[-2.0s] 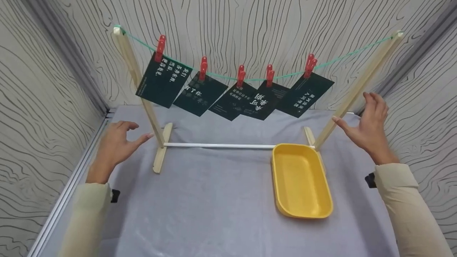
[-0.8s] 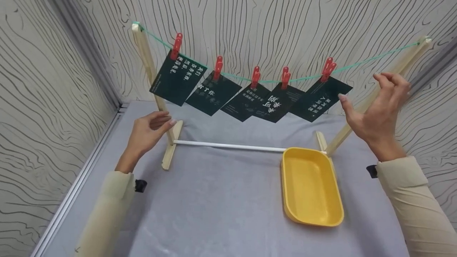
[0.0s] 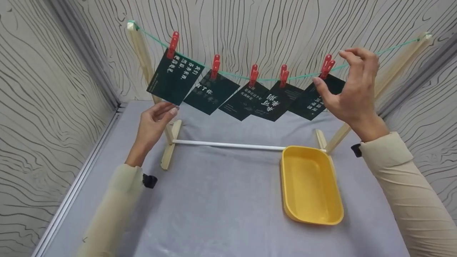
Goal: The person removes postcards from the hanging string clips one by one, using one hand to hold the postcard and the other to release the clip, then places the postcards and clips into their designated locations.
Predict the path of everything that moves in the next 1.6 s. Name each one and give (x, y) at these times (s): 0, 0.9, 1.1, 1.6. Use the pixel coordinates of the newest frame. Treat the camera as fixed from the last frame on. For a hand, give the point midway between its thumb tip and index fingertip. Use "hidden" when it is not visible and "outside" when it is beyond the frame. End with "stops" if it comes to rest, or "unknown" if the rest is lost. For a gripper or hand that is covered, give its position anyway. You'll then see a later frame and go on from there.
left hand: (180, 111) (179, 101) stops
right hand: (333, 72) (306, 54) (296, 50) (266, 46)

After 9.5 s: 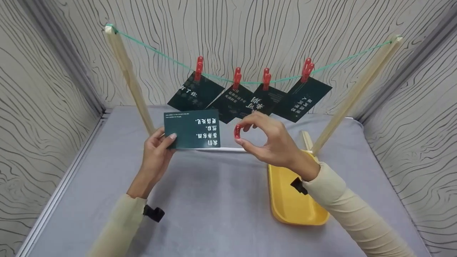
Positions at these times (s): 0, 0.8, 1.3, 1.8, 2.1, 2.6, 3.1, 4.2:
dark green postcard with four lines of white text: (192, 128) (210, 157) (220, 178) (224, 190) stops
red clothespin: (238, 132) (267, 151) (278, 162) stops
left hand: (182, 136) (204, 151) (220, 169) (225, 182) (227, 181) (229, 179) stops
right hand: (242, 141) (269, 160) (278, 172) (281, 170) (285, 170) stops

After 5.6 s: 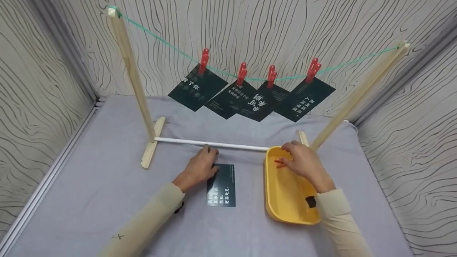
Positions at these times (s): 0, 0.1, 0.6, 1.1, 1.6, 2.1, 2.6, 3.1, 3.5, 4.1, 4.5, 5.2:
left hand: (223, 166) (223, 165) (218, 156) (214, 145) (207, 133) (200, 122) (196, 115) (199, 110) (198, 108) (201, 108) stops
right hand: (285, 161) (285, 159) (280, 155) (278, 141) (271, 126) (266, 116) (257, 102) (245, 90) (235, 79) (221, 71) (216, 67) (209, 62)

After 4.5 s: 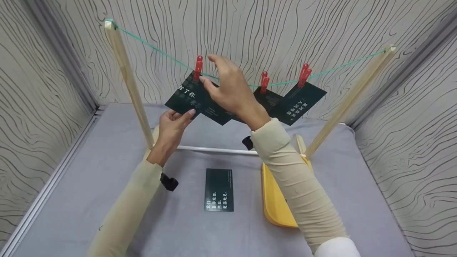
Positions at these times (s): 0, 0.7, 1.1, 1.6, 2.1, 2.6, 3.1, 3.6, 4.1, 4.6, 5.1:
dark green postcard with one bold white line: (192, 96) (191, 98) (191, 99) (191, 99) (192, 100) (192, 102) (191, 102) (191, 104) (187, 106) (186, 108) (183, 110)
red clothespin: (198, 68) (198, 68) (198, 69) (197, 69) (197, 72) (197, 72) (199, 68) (203, 61) (204, 56) (211, 62) (224, 78)
left hand: (199, 114) (197, 117) (197, 118) (197, 118) (198, 118) (198, 120) (196, 121) (194, 122) (190, 124) (189, 125) (187, 127)
right hand: (210, 74) (203, 69) (205, 66) (201, 68) (201, 70) (201, 70) (203, 65) (207, 60) (210, 56) (220, 64) (232, 83)

